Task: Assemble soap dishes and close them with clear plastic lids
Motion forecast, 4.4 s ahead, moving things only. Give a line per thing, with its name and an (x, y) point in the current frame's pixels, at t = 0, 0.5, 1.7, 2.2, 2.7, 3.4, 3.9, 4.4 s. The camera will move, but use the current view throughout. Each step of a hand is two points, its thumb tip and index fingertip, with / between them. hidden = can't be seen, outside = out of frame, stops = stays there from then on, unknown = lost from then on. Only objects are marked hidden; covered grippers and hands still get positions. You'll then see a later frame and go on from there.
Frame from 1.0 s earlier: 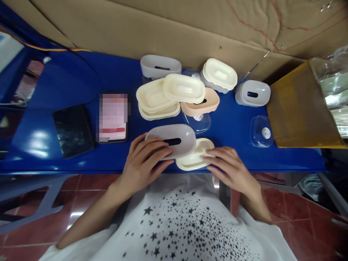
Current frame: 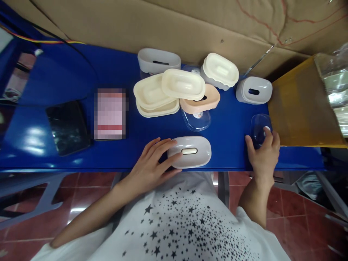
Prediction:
gray slotted soap tray: (189, 152) (186, 149) (252, 135) stops
clear plastic lid: (262, 130) (195, 147) (258, 133) stops
peach slotted soap tray: (202, 99) (202, 99) (202, 99) (188, 141) (158, 141) (156, 128) (160, 145) (177, 147)
cream soap dish base: (184, 84) (184, 84) (184, 84) (184, 84) (184, 84) (174, 137) (161, 146) (177, 147)
clear plastic lid: (197, 120) (197, 120) (197, 120) (191, 160) (211, 142) (218, 137) (219, 134) (215, 138)
left hand: (177, 165)/(181, 155) (173, 162)/(176, 141) (186, 158)/(195, 142) (179, 160)/(186, 146) (151, 158)/(155, 153) (151, 148)/(154, 142) (158, 163)/(161, 159) (167, 164)/(178, 156)
right hand: (249, 137)/(266, 126) (211, 166)/(207, 156) (224, 128)/(216, 110) (199, 157)/(185, 154) (211, 157)/(212, 144) (191, 153)/(176, 149) (208, 150)/(206, 133) (212, 146)/(220, 126)

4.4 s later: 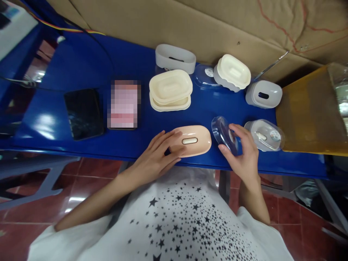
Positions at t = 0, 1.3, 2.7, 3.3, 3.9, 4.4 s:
peach slotted soap tray: (189, 141) (194, 140) (239, 104) stops
clear plastic lid: (225, 136) (195, 139) (238, 102) stops
gray slotted soap tray: (176, 59) (176, 59) (176, 59) (176, 59) (174, 58) (208, 112)
cream soap dish base: (170, 103) (170, 103) (182, 130) (203, 113) (208, 116) (208, 116)
cream soap dish base: (171, 86) (171, 86) (181, 116) (165, 128) (171, 99) (171, 100)
left hand: (175, 157)/(187, 151) (183, 151)/(186, 124) (171, 139)/(176, 134) (160, 147)/(162, 146) (169, 128)/(176, 110) (183, 134)/(193, 115)
right hand: (221, 144)/(230, 125) (197, 155)/(186, 148) (200, 139)/(193, 122) (207, 129)/(207, 124) (186, 70)/(183, 65) (219, 133)/(216, 128)

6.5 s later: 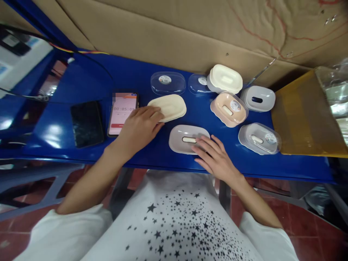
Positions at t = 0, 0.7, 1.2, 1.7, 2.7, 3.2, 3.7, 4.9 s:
gray slotted soap tray: (189, 139) (189, 139) (189, 139) (188, 140) (186, 142) (185, 141) (185, 143) (202, 122)
clear plastic lid: (200, 83) (200, 83) (196, 82) (197, 89) (184, 140) (184, 140) (183, 141) (202, 120)
cream soap dish base: (168, 108) (173, 110) (172, 106) (172, 106) (172, 106) (172, 106) (172, 106) (165, 118)
left hand: (161, 122)/(164, 118) (164, 123)/(169, 120) (169, 136)/(180, 125) (174, 154)/(180, 146) (176, 156)/(175, 129) (177, 155)/(175, 127) (177, 158)/(177, 130) (163, 131)/(167, 129)
right hand: (196, 158)/(188, 147) (218, 145)/(220, 127) (198, 93)/(192, 79) (195, 102)/(189, 82) (188, 155)/(174, 137) (189, 154)/(175, 136) (187, 156)/(173, 136) (250, 109)/(250, 100)

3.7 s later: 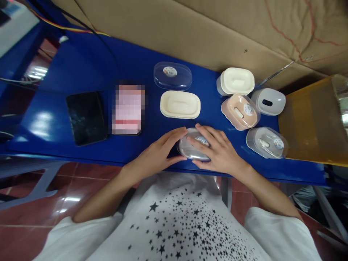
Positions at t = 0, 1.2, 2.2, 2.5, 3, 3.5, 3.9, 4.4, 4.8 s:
gray slotted soap tray: (197, 145) (217, 125) stops
clear plastic lid: (196, 144) (218, 123) stops
gray slotted soap tray: (268, 102) (267, 97) (183, 151) (180, 150) (176, 146) (178, 154) (181, 158) (182, 156) (183, 117)
cream soap dish base: (181, 104) (174, 116) (183, 153) (180, 151) (176, 145) hidden hidden hidden hidden
clear plastic lid: (172, 75) (172, 75) (172, 75) (172, 75) (172, 76) (178, 153) (181, 156) (182, 154) (181, 115)
left hand: (187, 160)/(190, 131) (172, 131)/(177, 128) (166, 163)/(167, 157) (166, 164)/(175, 153) (163, 161)/(170, 153) (168, 169)/(160, 140) (171, 172)/(169, 141) (169, 167)/(178, 149) (178, 134)/(175, 109)
right hand: (195, 157)/(185, 138) (258, 112)/(259, 103) (185, 169)/(174, 162) (182, 167)/(174, 158) (177, 94)/(168, 63) (181, 171)/(182, 142) (181, 177)/(182, 149) (183, 179)/(182, 151) (222, 158)/(223, 145)

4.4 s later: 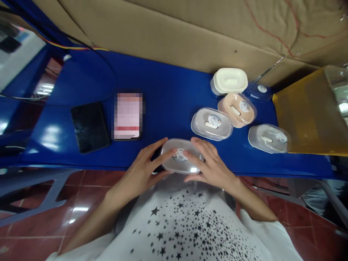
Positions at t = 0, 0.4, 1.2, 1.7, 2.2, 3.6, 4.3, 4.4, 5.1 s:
gray slotted soap tray: (212, 124) (212, 124) (212, 124) (212, 124) (212, 124) (212, 124) (204, 114) (201, 109) (197, 103)
clear plastic lid: (213, 122) (213, 122) (213, 122) (213, 122) (213, 122) (213, 122) (205, 111) (202, 106) (200, 99)
gray slotted soap tray: (182, 157) (179, 119) (180, 116) (180, 116) (180, 116) (182, 97) (171, 87) stops
clear plastic lid: (182, 155) (179, 117) (179, 114) (179, 114) (179, 114) (181, 94) (170, 83) stops
gray slotted soap tray: (225, 89) (225, 89) (225, 89) (225, 89) (225, 89) (225, 89) (225, 89) (225, 89) (200, 133)
cream soap dish base: (231, 80) (231, 80) (231, 80) (231, 80) (231, 80) (231, 80) (230, 80) (230, 79) (217, 124)
black smartphone: (90, 127) (90, 127) (93, 122) (109, 155) (137, 144) (89, 132) stops
left hand: (170, 168)/(176, 150) (177, 135)/(171, 112) (114, 116)/(71, 105) (130, 161)/(106, 142) (146, 152)/(131, 137) (171, 110)/(183, 96) (194, 123)/(198, 121) (191, 118)/(197, 116) (211, 146)/(206, 97)
right hand: (184, 179)/(181, 152) (221, 156)/(221, 143) (221, 156)/(217, 146) (205, 164)/(200, 156) (198, 165)/(194, 155) (239, 133)/(234, 119) (240, 92)/(242, 70) (232, 91)/(232, 71) (221, 145)/(219, 115)

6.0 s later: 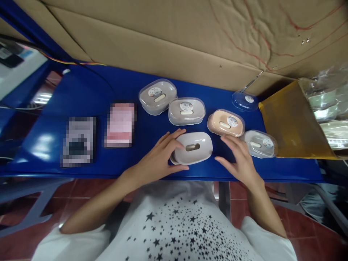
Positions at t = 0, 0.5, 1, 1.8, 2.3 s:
gray slotted soap tray: (192, 147) (184, 149) (187, 147) stops
clear plastic lid: (245, 102) (245, 102) (243, 101) (187, 148) (186, 147)
left hand: (187, 168)/(183, 150) (177, 167)/(177, 152) (176, 162)/(178, 148) (176, 162)/(176, 134) (174, 163)/(174, 136)
right hand: (212, 160)/(216, 138) (200, 161)/(188, 157) (238, 109)/(243, 97) (189, 166)/(184, 143) (190, 167)/(189, 137)

